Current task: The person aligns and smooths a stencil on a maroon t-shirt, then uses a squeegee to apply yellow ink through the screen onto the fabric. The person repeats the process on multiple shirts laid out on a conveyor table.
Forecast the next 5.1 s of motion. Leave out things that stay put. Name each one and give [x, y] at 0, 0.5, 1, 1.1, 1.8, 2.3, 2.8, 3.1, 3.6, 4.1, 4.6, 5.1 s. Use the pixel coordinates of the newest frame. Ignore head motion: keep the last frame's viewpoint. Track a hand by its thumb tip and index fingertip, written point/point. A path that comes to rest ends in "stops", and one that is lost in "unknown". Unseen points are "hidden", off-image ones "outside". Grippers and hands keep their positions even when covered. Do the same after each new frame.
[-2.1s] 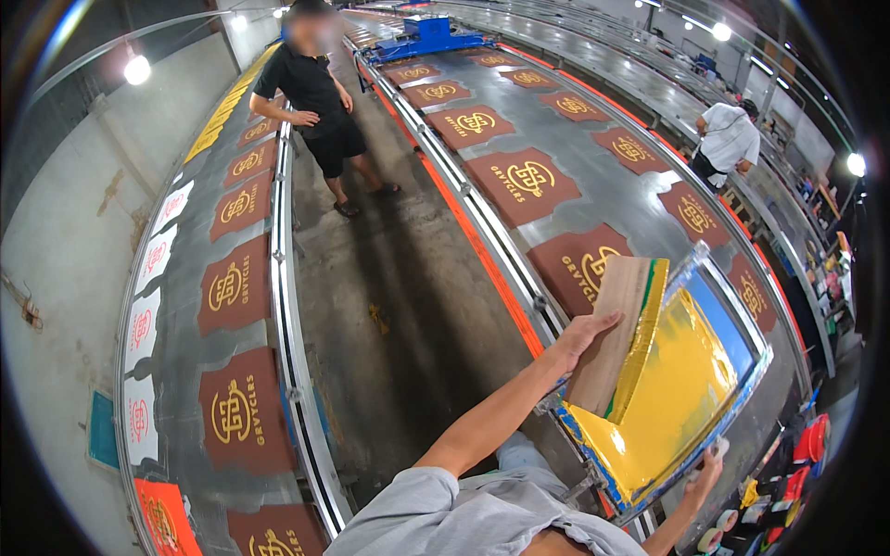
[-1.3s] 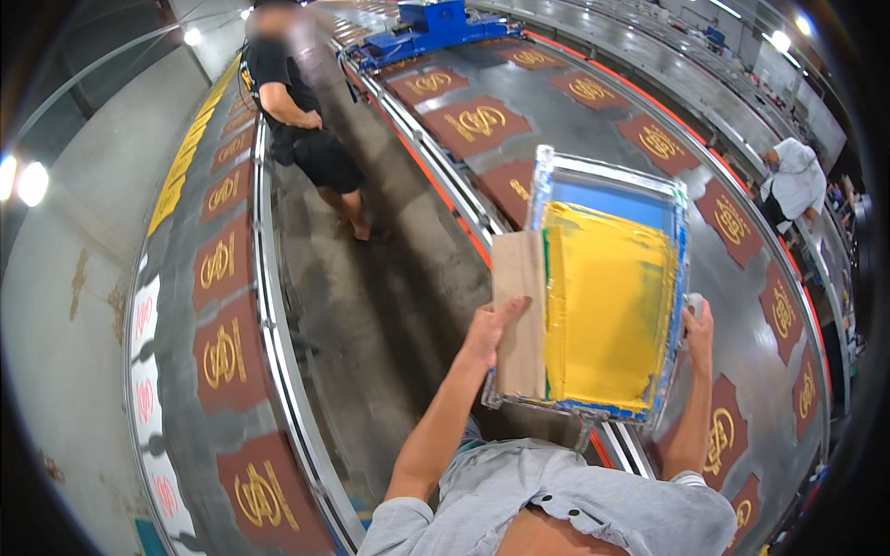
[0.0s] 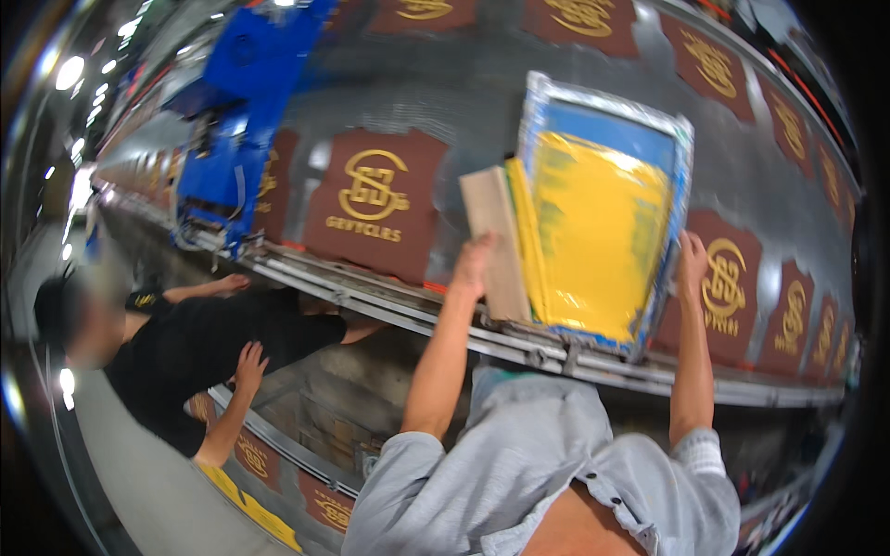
metal screen printing frame: [598, 220] [564, 225] [565, 211] [565, 211] [565, 211] [565, 211] [565, 211] [560, 211] [497, 187] [407, 178] [402, 179] [389, 175]
wooden squeegee: [501, 243] [487, 248] [560, 233] [572, 220] [574, 183] [557, 267] [546, 296] [549, 295] [483, 274] [388, 253] [378, 262] [398, 161]
left hand: [489, 229]/[498, 230] [478, 236]/[482, 234] [561, 238]/[567, 227] [570, 220]/[576, 212] [539, 179]/[542, 178] [520, 269]/[530, 257] [513, 296]/[516, 289] [525, 292]/[534, 284] [460, 275]/[470, 266] [362, 252]/[371, 246] [357, 266]/[368, 251] [371, 161]/[379, 159]
right hand: [680, 233]/[677, 234] [658, 226]/[656, 226] [607, 244]/[612, 228] [609, 229]/[612, 225] [610, 195]/[607, 191] [590, 281]/[590, 277] [576, 304]/[579, 286] [637, 235]/[651, 226] [589, 200]/[598, 198] [473, 187]/[487, 186] [471, 177]/[485, 180] [436, 167]/[436, 168]

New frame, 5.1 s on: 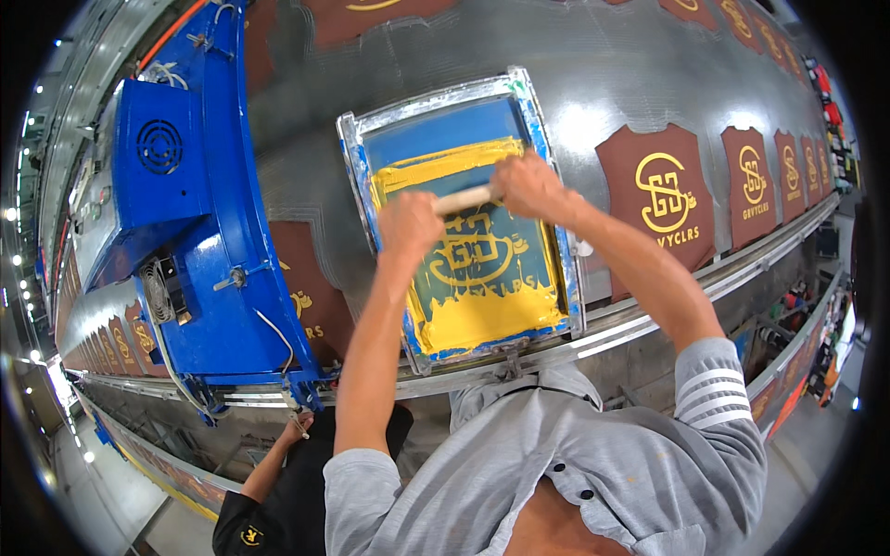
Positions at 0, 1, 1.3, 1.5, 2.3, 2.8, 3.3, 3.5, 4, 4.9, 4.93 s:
metal screen printing frame: [462, 222] [462, 222] [462, 222] [462, 222] [489, 213] [657, 186] [640, 182] [632, 178] [669, 158] [699, 266] [697, 272]
wooden squeegee: [463, 200] [481, 293] [487, 320] [477, 315] [521, 309] [673, 281] [676, 270] [648, 242] [613, 227] [656, 311] [654, 319]
left hand: [429, 214]/[435, 207] [439, 311]/[444, 291] [448, 335]/[452, 318] [449, 330]/[446, 313] [510, 320]/[512, 309] [664, 286]/[663, 278] [673, 286]/[665, 270] [658, 270]/[635, 262] [607, 249]/[589, 228] [659, 323]/[634, 289] [658, 328]/[633, 295]
right hand: [516, 191]/[511, 191] [529, 287]/[525, 281] [532, 318]/[526, 310] [512, 324]/[507, 292] [604, 170]/[602, 167] [737, 173]/[733, 170] [732, 178]/[726, 178] [727, 174]/[722, 175] [739, 187]/[734, 184] [736, 273]/[732, 270] [736, 274]/[732, 272]

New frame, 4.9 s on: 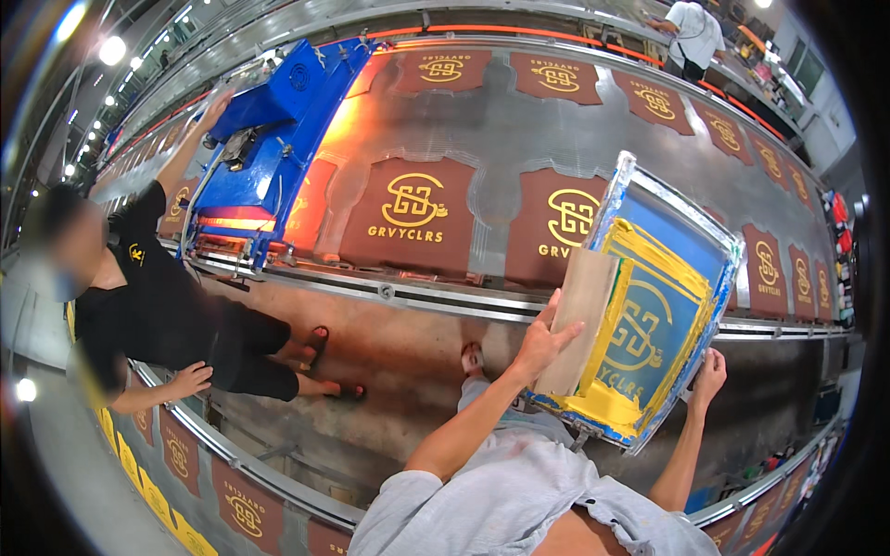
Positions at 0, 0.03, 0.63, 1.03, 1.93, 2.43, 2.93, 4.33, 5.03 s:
metal screen printing frame: [648, 309] [646, 315] [462, 330] [405, 340] [412, 347] [412, 338] [396, 344] [349, 321] [244, 265]
wooden squeegee: [580, 322] [576, 331] [386, 401] [353, 424] [359, 439] [350, 429] [361, 438] [301, 401] [188, 293]
left hand: [579, 330]/[559, 295] [577, 336]/[557, 300] [378, 405]/[385, 396] [343, 429]/[353, 416] [357, 438]/[356, 425] [344, 430]/[356, 415] [350, 441]/[355, 432] [291, 404]/[301, 399] [176, 289]/[188, 292]
right hand: [709, 353]/[705, 353] [709, 355]/[705, 355] [556, 303]/[562, 294] [477, 286]/[481, 275] [476, 285]/[479, 277] [490, 286]/[492, 275] [471, 286]/[473, 284] [393, 271]/[409, 256] [261, 248]/[275, 242]

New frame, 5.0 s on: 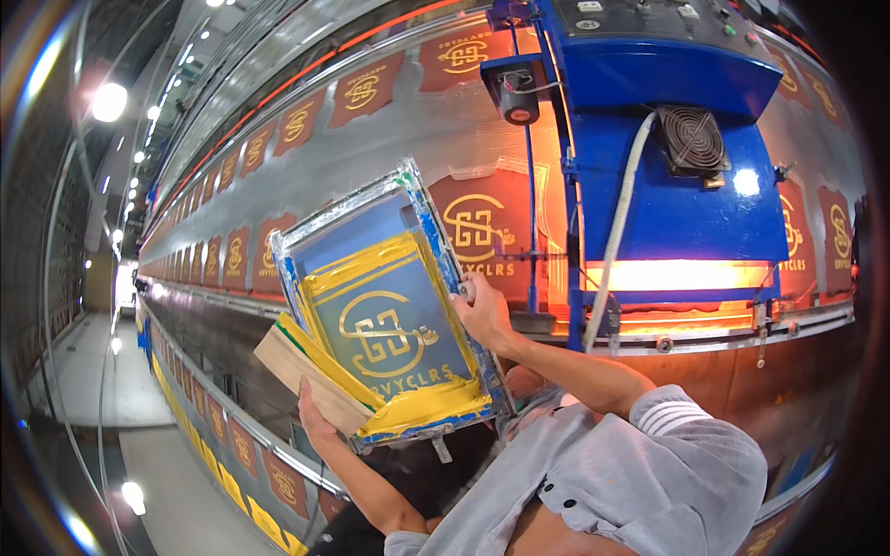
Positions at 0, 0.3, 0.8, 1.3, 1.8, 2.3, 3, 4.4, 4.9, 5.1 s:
metal screen printing frame: [387, 313] [418, 254] [478, 224] [481, 235] [479, 237] [462, 233] [462, 233] [458, 233] [366, 236] [356, 242]
wooden squeegee: [317, 375] [343, 287] [402, 253] [428, 255] [465, 293] [458, 262] [456, 209] [458, 310] [353, 303] [343, 304]
left hand: [301, 380]/[312, 371] [330, 288]/[341, 285] [392, 254]/[407, 255] [422, 274]/[423, 268] [449, 298]/[457, 293] [443, 264]/[447, 257] [424, 217]/[428, 213] [434, 316]/[443, 307] [337, 303]/[344, 300] [328, 302]/[336, 295]
right hand: [454, 296]/[463, 280] [475, 228]/[487, 224] [540, 198]/[553, 200] [543, 213]/[554, 215] [534, 213]/[547, 216] [481, 242]/[492, 237] [490, 209]/[488, 206] [523, 216]/[531, 217] [408, 223]/[414, 224] [396, 227]/[401, 228]

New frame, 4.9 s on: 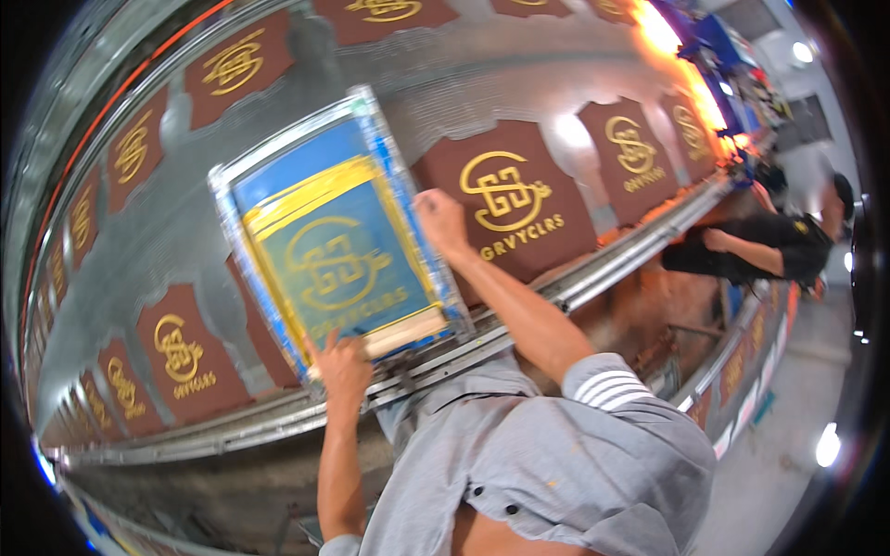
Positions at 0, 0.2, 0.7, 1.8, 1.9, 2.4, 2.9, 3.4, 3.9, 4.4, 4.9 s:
metal screen printing frame: [338, 243] [326, 258] [317, 260] [309, 262] [309, 262] [309, 262] [309, 262] [298, 266] [189, 326] [195, 330] [180, 332]
wooden squeegee: [382, 341] [368, 351] [343, 353] [295, 235] [296, 233] [327, 320] [348, 350] [329, 361] [210, 406] [209, 405] [186, 373]
left hand: [359, 354]/[364, 344] [342, 361]/[349, 344] [320, 367]/[325, 360] [265, 256]/[270, 247] [264, 256]/[271, 242] [297, 336]/[301, 326] [319, 373]/[316, 361] [303, 377]/[306, 367] [194, 418]/[194, 407] [193, 415]/[195, 405] [179, 383]/[183, 372]
right hand: [420, 198]/[420, 198] [405, 209]/[404, 210] [396, 204]/[396, 202] [335, 218]/[329, 213] [336, 219]/[330, 214] [371, 310]/[367, 306] [363, 318]/[363, 278] [378, 209]/[380, 205] [219, 298]/[227, 291] [216, 300]/[227, 290] [196, 385]/[190, 359]

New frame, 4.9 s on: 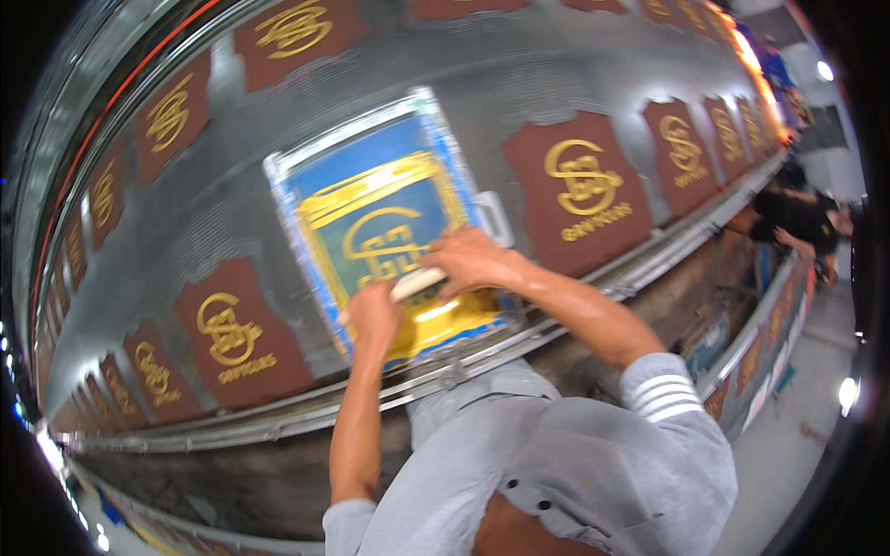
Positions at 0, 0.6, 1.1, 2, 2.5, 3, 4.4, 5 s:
metal screen printing frame: [389, 234] [389, 234] [389, 234] [388, 248] [255, 305] [254, 299] [257, 307] [257, 307]
wooden squeegee: [413, 285] [374, 216] [414, 314] [437, 335] [297, 390] [281, 378] [238, 313] [276, 391]
left hand: [389, 301]/[396, 288] [340, 241]/[346, 228] [382, 338]/[387, 317] [408, 354]/[412, 339] [281, 403]/[278, 389] [262, 390]/[264, 380] [218, 327]/[222, 315] [259, 407]/[259, 392]
right hand: [443, 295]/[428, 265] [422, 201]/[415, 197] [461, 301]/[455, 297] [482, 184]/[484, 180] [317, 267]/[318, 262] [298, 269]/[303, 268] [265, 306]/[260, 301] [303, 396]/[296, 390]

